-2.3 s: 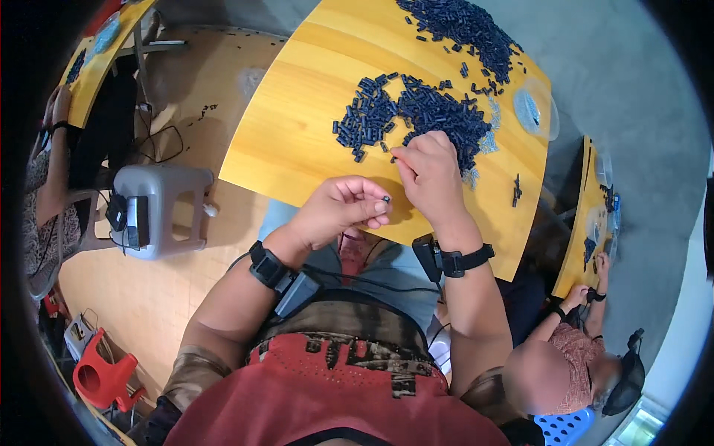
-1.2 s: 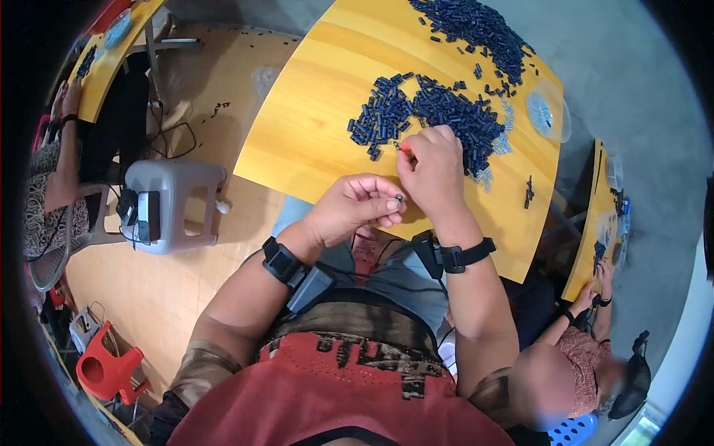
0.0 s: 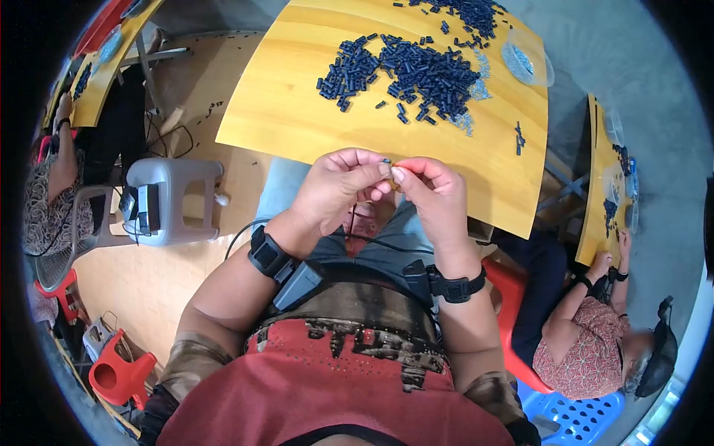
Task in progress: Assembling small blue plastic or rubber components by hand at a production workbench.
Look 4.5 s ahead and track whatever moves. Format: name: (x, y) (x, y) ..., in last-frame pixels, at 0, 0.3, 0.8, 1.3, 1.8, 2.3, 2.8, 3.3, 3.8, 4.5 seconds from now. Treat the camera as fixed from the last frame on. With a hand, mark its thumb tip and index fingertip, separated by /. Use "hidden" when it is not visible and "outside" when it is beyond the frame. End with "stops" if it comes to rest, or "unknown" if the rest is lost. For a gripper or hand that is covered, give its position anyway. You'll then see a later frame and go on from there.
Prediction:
small dark blue plastic part with light blue tip: (386, 163) (394, 182) (401, 190) (399, 189) (401, 193) (399, 196) (395, 197) (387, 187) (385, 174) (382, 168)
small dark blue plastic sleeve: (401, 176) (409, 182) (409, 187) (406, 187) (406, 188) (404, 193) (399, 195) (391, 186) (389, 173) (385, 164)
left hand: (380, 168)/(382, 165) (386, 186)/(390, 184) (394, 194)/(397, 191) (393, 194)/(396, 191) (395, 200)/(397, 195) (392, 200)/(396, 197) (390, 205)/(395, 202) (384, 194)/(387, 198) (382, 180)/(386, 183) (375, 173)/(383, 177)
right hand: (395, 175)/(397, 170) (415, 185)/(413, 176) (416, 192)/(414, 182) (415, 191)/(415, 182) (415, 193)/(416, 183) (413, 198)/(412, 188) (410, 199)/(404, 189) (401, 188)/(396, 181) (400, 186)/(389, 168) (381, 186)/(382, 155)

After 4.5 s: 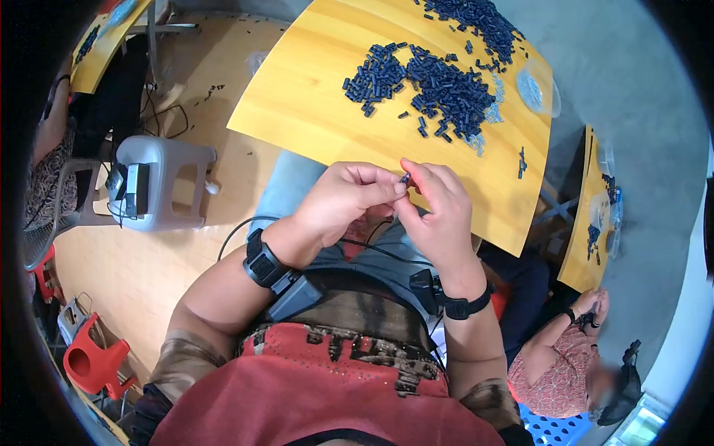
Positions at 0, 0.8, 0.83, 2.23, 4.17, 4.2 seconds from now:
small dark blue plastic part with light blue tip: (404, 180) hidden hidden (383, 199) hidden hidden
left hand: (397, 184)/(401, 188) (381, 197)/(384, 204) (380, 197)/(384, 204) (377, 203)/(381, 207) (393, 205)/(395, 212) (392, 204)/(394, 211)
right hand: (400, 197)/(406, 167) (386, 209)/(386, 180) (386, 208)/(385, 182) (384, 214)/(398, 211) (476, 248)/(476, 246) (472, 249)/(471, 247)

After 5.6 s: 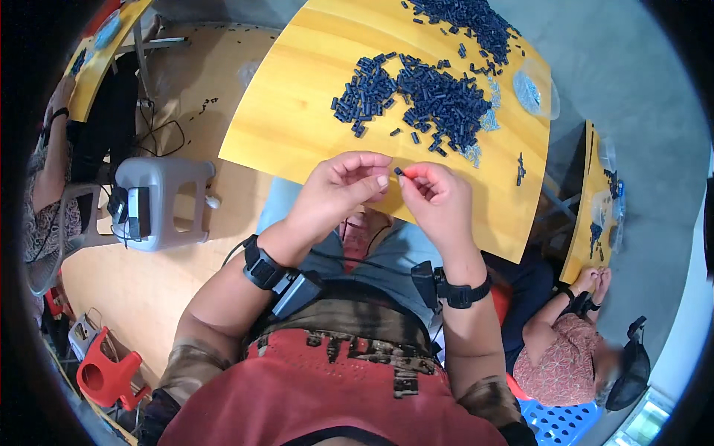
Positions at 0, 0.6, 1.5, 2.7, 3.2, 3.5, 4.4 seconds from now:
small dark blue plastic part with light blue tip: (398, 172) (395, 185) (399, 196) (403, 208) (398, 199) (393, 190) (390, 190)
left hand: (381, 180)/(386, 168) (386, 186)/(391, 182) (387, 192)/(393, 186) (392, 211)/(400, 210) (388, 203)/(394, 203) (384, 193)/(388, 195) (382, 190)/(385, 194)
right hand: (403, 182)/(408, 178) (398, 206)/(402, 193) (395, 213)/(405, 205) (409, 220)/(410, 211) (414, 212)/(417, 201) (468, 186)/(471, 182) (474, 175)/(475, 172)

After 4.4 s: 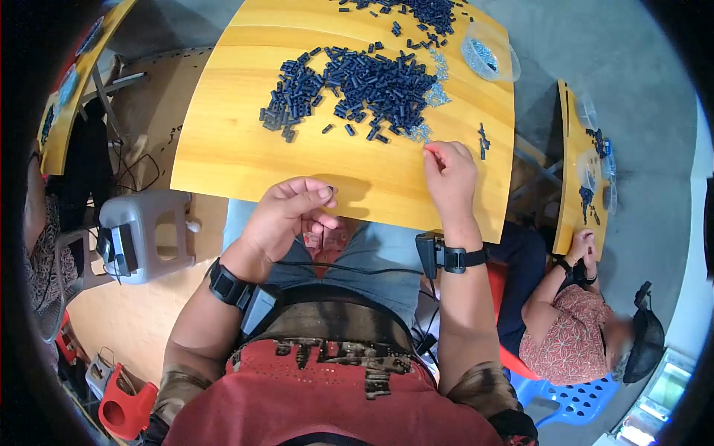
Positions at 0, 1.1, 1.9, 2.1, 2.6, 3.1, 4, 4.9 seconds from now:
small dark blue plastic part with light blue tip: (330, 190) (331, 192) (329, 203) (329, 204) (331, 203) (332, 209) hidden (351, 172)
tiny metal spring: hidden hidden hidden (404, 166) (382, 181) (351, 203) hidden hidden
left hand: (321, 192)/(327, 194) (323, 194)/(328, 197) (321, 210)/(325, 207) (322, 210)/(325, 207) (323, 214)/(326, 206) (323, 222)/(329, 209) (322, 218)/(329, 213) (338, 175)/(346, 175)
right hand: (429, 156)/(429, 153) (427, 167)/(427, 163) (402, 173)/(405, 168) (405, 173)/(406, 165) (399, 165)/(401, 160) (360, 194)/(361, 189) (338, 227)/(329, 216) (353, 189)/(360, 168)

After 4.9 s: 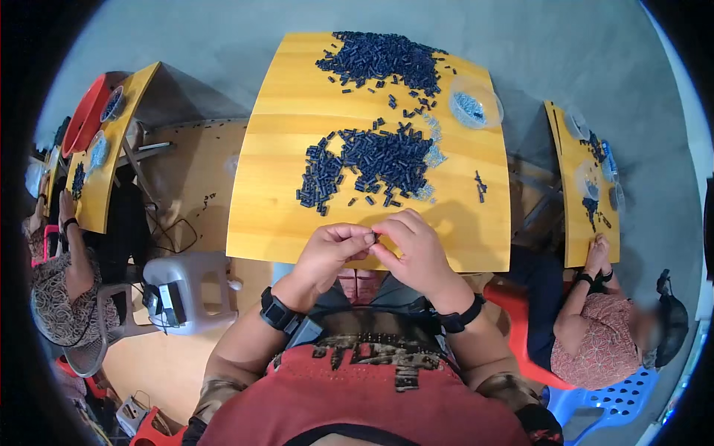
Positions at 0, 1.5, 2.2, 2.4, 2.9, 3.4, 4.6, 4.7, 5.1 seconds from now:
small dark blue plastic part with light blue tip: (374, 235) (336, 236) (333, 237) (343, 233) (363, 235) (364, 236) (372, 249) stops
small dark blue plastic sleeve: (353, 202) (353, 202) (347, 207) (357, 232) (371, 242) (370, 241) hidden hidden hidden
left hand: (364, 238)/(370, 237) (326, 238)/(332, 240) (325, 239)/(330, 241) (337, 237)/(340, 238) (359, 241)/(358, 239) (361, 244)/(360, 239) (364, 255)/(369, 252) stops
right hand: (376, 248)/(380, 233) (381, 220)/(382, 216) (357, 213)/(358, 213) (364, 239)/(365, 235) (373, 248)/(371, 241) (373, 244)/(368, 241) (379, 248)/(375, 239) stops

